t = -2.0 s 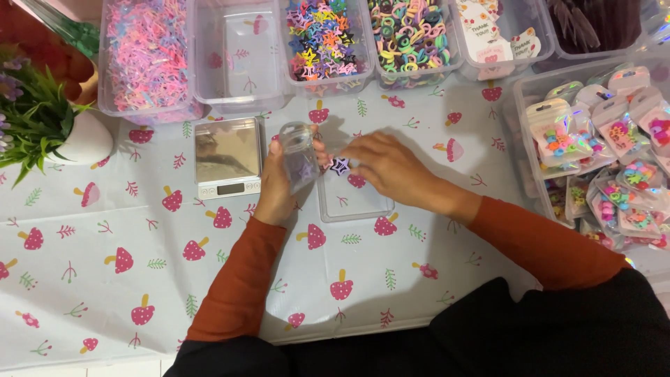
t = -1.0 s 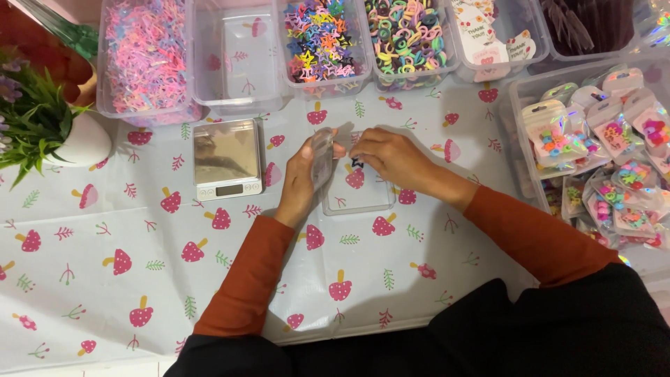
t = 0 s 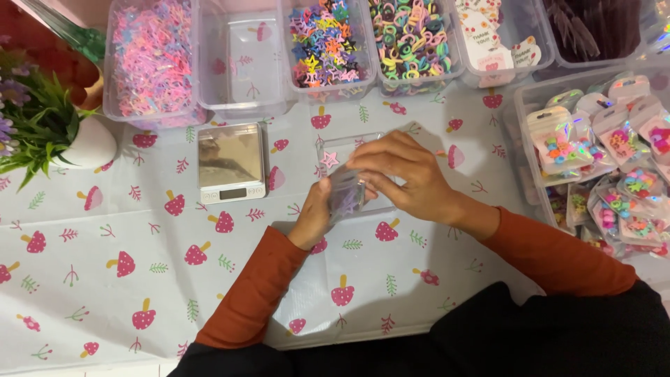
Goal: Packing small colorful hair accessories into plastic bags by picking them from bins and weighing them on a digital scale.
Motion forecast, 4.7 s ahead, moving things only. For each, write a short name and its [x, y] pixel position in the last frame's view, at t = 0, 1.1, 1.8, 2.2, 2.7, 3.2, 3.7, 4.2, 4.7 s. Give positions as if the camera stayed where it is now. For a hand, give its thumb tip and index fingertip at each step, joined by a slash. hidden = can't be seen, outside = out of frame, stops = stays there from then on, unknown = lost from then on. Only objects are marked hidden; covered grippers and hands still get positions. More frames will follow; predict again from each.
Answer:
clear holographic zip pouch: [345, 194] [316, 172] [317, 172] [318, 173] [320, 174] [323, 178] [331, 180] [343, 191] [292, 163]
black star hair clip: hidden [360, 184] [360, 183] [367, 192] [360, 181] [365, 183] [361, 163] [327, 163] [296, 163]
left hand: [325, 173]/[364, 169] [283, 152]/[334, 143] [285, 153]/[336, 144] [287, 153]/[336, 145] [288, 154]/[338, 146] [297, 157]/[343, 149] [310, 163]/[353, 153] [329, 173]/[360, 170] [256, 148]/[305, 128]
right hand: [361, 167]/[349, 166] [362, 183]/[361, 178] [370, 185]/[360, 176] [374, 196]/[360, 185] [368, 173]/[365, 175] [368, 192]/[364, 179] [373, 162]/[369, 161] [349, 172]/[342, 170] [348, 163]/[340, 157]

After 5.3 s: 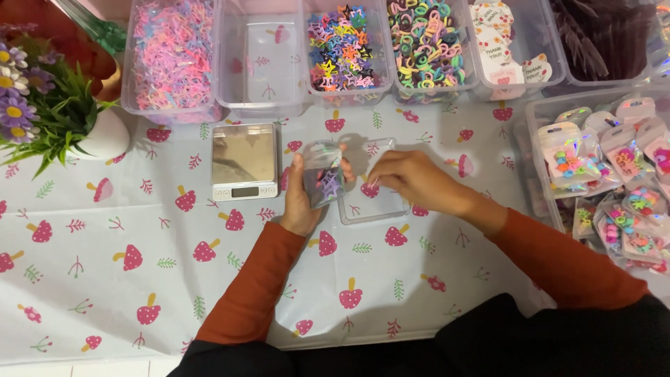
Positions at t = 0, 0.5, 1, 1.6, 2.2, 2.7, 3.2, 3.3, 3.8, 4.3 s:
clear holographic zip pouch: [323, 174] [357, 192] [361, 202] [358, 200] [361, 201] [349, 190] [365, 171] [369, 161] [375, 146] [408, 131]
black star hair clip: [321, 177] [354, 195] [360, 203] hidden hidden hidden hidden hidden hidden hidden
pink star hair clip: [370, 185] [385, 165] [366, 184] hidden hidden hidden hidden hidden hidden hidden
left hand: [295, 154]/[342, 144] [335, 173]/[379, 175] [353, 185]/[385, 187] [342, 172]/[379, 180] [353, 177]/[382, 193] [325, 171]/[366, 166] [345, 151]/[383, 149] [349, 140]/[388, 138] [358, 123]/[390, 127] [394, 104]/[428, 116]
right hand: [374, 180]/[368, 185] [393, 162]/[381, 151] [374, 183]/[373, 180] [370, 188]/[364, 187] [369, 203]/[365, 199] [385, 169]/[375, 161] [497, 30]/[495, 24] [506, 26]/[502, 20] [475, 42]/[486, 29] [493, 21]/[493, 16]

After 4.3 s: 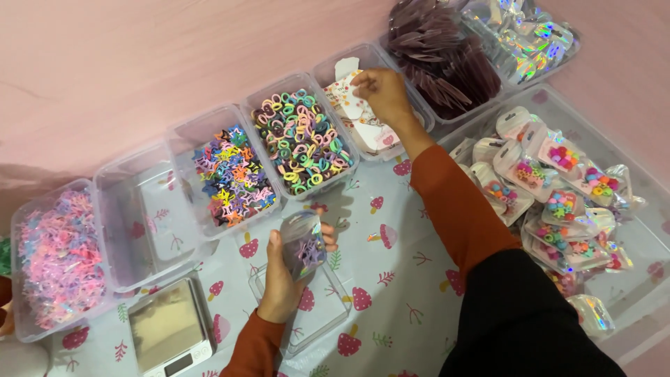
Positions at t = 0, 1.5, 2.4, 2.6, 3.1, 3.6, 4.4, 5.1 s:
clear holographic zip pouch: [304, 244] [289, 270] [306, 283] [300, 282] [304, 286] [311, 289] [308, 271] [309, 277]
small pink thank-you card: hidden [269, 228] [296, 274] [287, 283] [303, 295] [310, 300] [310, 280] [316, 284]
left hand: [273, 232]/[321, 214] [236, 272]/[299, 247] [251, 283]/[310, 270] [243, 282]/[305, 268] [264, 279]/[300, 263] [272, 287]/[301, 294] [278, 280]/[282, 276] [289, 285]/[286, 279]
right hand: [355, 90]/[351, 87] [263, 238]/[242, 228] [283, 282]/[282, 280] [277, 289]/[270, 284] [281, 307]/[285, 302] [291, 313]/[292, 311] [294, 282]/[273, 254] [295, 280]/[276, 267]

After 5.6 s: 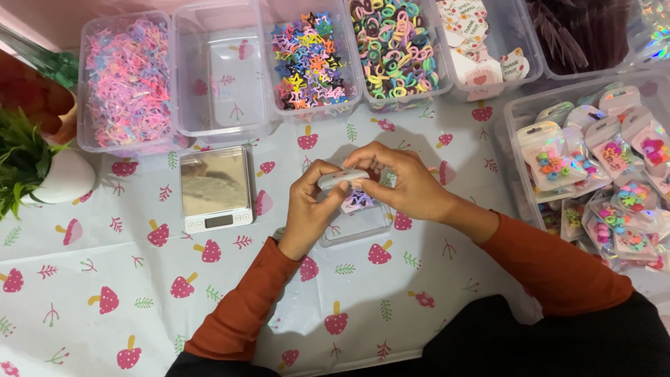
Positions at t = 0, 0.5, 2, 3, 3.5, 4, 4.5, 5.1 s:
clear holographic zip pouch: [352, 192] [364, 152] [594, 163] stops
clear holographic zip pouch: hidden hidden hidden hidden hidden [644, 13] outside [348, 192]
small pink thank-you card: [356, 200] [363, 159] [593, 172] stops
left hand: [349, 183]/[346, 181] [302, 157]/[298, 142] [319, 172]/[317, 158] unknown
right hand: [357, 181]/[346, 162] [381, 136]/[378, 114] outside/[666, 31] [646, 40]/[631, 39] [624, 8]/outside outside/[666, 18] outside [372, 175]/[372, 164]

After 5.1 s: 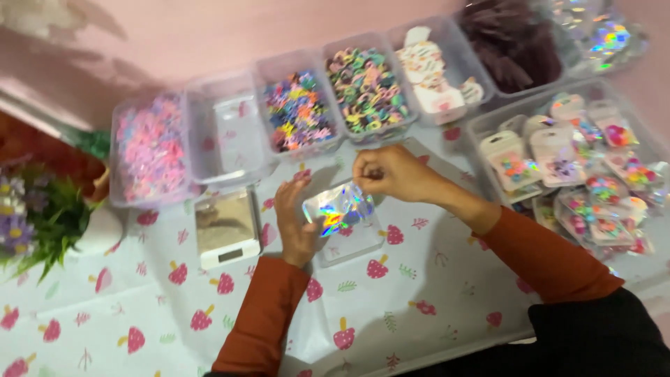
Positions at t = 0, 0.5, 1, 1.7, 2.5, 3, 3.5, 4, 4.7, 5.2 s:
clear holographic zip pouch: [339, 208] [325, 199] [336, 205] [336, 197] [338, 208] [337, 207] [343, 204] [289, 191] [270, 196] [274, 198]
left hand: [322, 219]/[302, 181] [329, 204]/[329, 202] [333, 202]/[335, 193] [334, 205]/[332, 200] [329, 208]/[361, 197] [338, 214]/[355, 210] [336, 212]/[355, 209] [266, 178]/[302, 177] [236, 187]/[274, 176] [241, 188]/[284, 175]
right hand: [358, 191]/[357, 181] [347, 180]/[339, 175] [349, 189]/[343, 191] [344, 198]/[341, 201] [334, 220]/[340, 217] [338, 223]/[340, 217] [341, 225]/[343, 212] [342, 198]/[327, 184] [305, 122]/[294, 111] [301, 125]/[294, 124]

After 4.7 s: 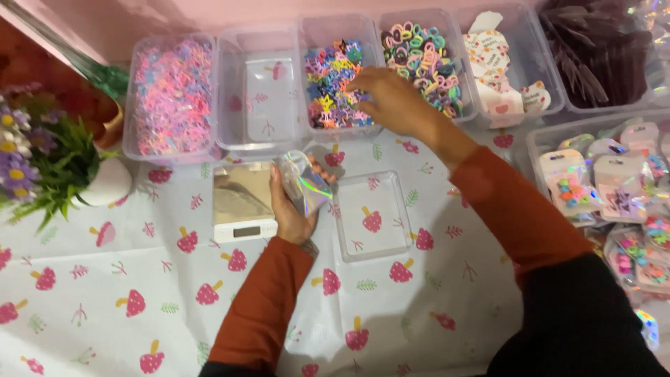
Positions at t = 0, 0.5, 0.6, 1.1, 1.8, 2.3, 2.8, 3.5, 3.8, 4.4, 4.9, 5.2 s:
clear holographic zip pouch: [306, 182] [307, 184] [306, 183] [309, 181] [310, 183] [315, 185] [312, 184] [315, 182] [316, 184] [319, 186] [329, 188] [337, 193]
light pink star hair clip: hidden hidden hidden [373, 164] [363, 250] stops
brown star hair clip: hidden hidden hidden hidden [378, 220] [377, 227] [387, 244] [387, 244] [387, 244] [387, 244] [391, 235] [398, 248]
lavender star hair clip: hidden hidden hidden [367, 143] [369, 190] [369, 190] [365, 189] [380, 215] hidden hidden hidden hidden
left hand: [271, 166]/[312, 160] [273, 168]/[320, 160] [276, 167]/[322, 161] [278, 167]/[322, 159] [277, 168]/[326, 158] [287, 170]/[335, 161] [280, 170]/[328, 160] [284, 167]/[331, 158] [284, 171]/[330, 165] [289, 174]/[336, 163] [302, 178]/[350, 174] [314, 181]/[358, 178]
right hand: [356, 106]/[345, 92] [344, 106]/[337, 104] [343, 103]/[338, 101] [368, 153]/[358, 145] [382, 199]/[377, 196] [380, 216]/[381, 215] [376, 197]/[368, 190] [382, 222]/[375, 212] [375, 111]/[363, 89] [391, 194]/[384, 185] [386, 237]/[386, 233] [395, 248]/[390, 241]

